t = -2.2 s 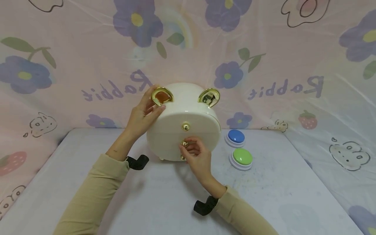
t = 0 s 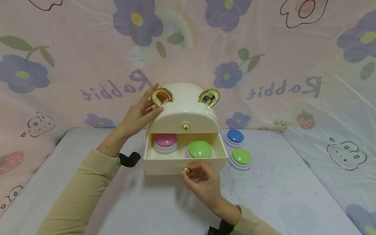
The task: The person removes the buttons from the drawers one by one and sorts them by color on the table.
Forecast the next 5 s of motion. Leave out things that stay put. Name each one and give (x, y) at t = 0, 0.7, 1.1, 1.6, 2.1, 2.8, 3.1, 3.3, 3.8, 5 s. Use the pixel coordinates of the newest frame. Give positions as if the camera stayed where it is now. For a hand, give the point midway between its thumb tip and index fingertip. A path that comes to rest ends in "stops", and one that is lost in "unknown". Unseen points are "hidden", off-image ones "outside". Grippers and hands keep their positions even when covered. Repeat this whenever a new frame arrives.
green button with white base: (200, 150) (200, 150) (200, 150) (200, 150) (196, 151) (196, 150) (192, 150) (189, 150) (190, 146) (208, 147)
right hand: (186, 173) (190, 175) (201, 153) (196, 141) (192, 149) (194, 154) (192, 153) (191, 151) (196, 141) (207, 143)

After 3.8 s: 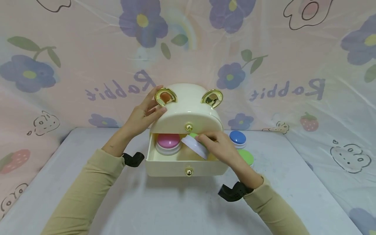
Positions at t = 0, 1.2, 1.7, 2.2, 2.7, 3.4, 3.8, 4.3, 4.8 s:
green button with white base: (195, 144) (211, 145) (225, 147) (245, 150) (256, 154) (262, 151) (265, 152) (269, 152) (266, 156)
right hand: (199, 141) (209, 143) (224, 144) (243, 147) (256, 150) (263, 147) (266, 147) (270, 148) (268, 152)

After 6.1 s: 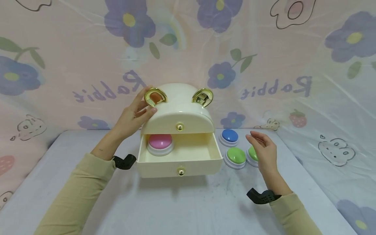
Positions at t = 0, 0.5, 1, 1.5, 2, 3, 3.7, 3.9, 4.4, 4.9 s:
pink button with white base: (160, 143) (160, 143) (160, 143) (160, 143) (160, 143) (158, 144) (158, 152) (158, 152) (168, 151) (182, 146)
right hand: (252, 134) (231, 130) (202, 132) (180, 141) (167, 146) (155, 143) (161, 154) (161, 155) (170, 156) (186, 146)

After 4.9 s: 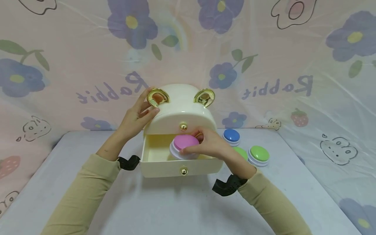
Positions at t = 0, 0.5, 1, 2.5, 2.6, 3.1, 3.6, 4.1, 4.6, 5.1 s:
pink button with white base: (184, 146) (195, 143) (202, 142) (247, 153) (247, 155) (249, 167) (248, 176) (247, 180) stops
right hand: (188, 146) (194, 141) (201, 140) (250, 152) (251, 154) (254, 164) (251, 174) (249, 179) (249, 171) (246, 160)

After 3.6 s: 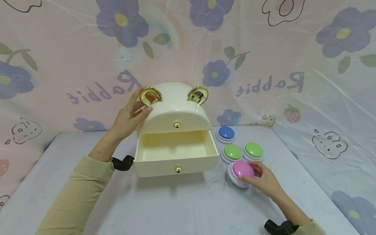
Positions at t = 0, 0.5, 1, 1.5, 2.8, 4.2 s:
right hand: (246, 170) (244, 175) (244, 168) (240, 157) (199, 169) (178, 170)

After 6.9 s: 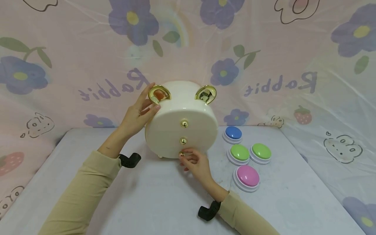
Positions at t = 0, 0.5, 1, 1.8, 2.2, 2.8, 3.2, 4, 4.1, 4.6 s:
cream curved drawer with gold knob: (179, 153) (179, 153) (179, 155) (183, 171) stops
pink button with white base: hidden hidden (189, 157) (189, 157) (189, 157) (189, 157) (187, 166) (187, 165) stops
right hand: (182, 156) (182, 156) (181, 160) (184, 183) (186, 184) (187, 159) (185, 164) (187, 168) (187, 168) (187, 165)

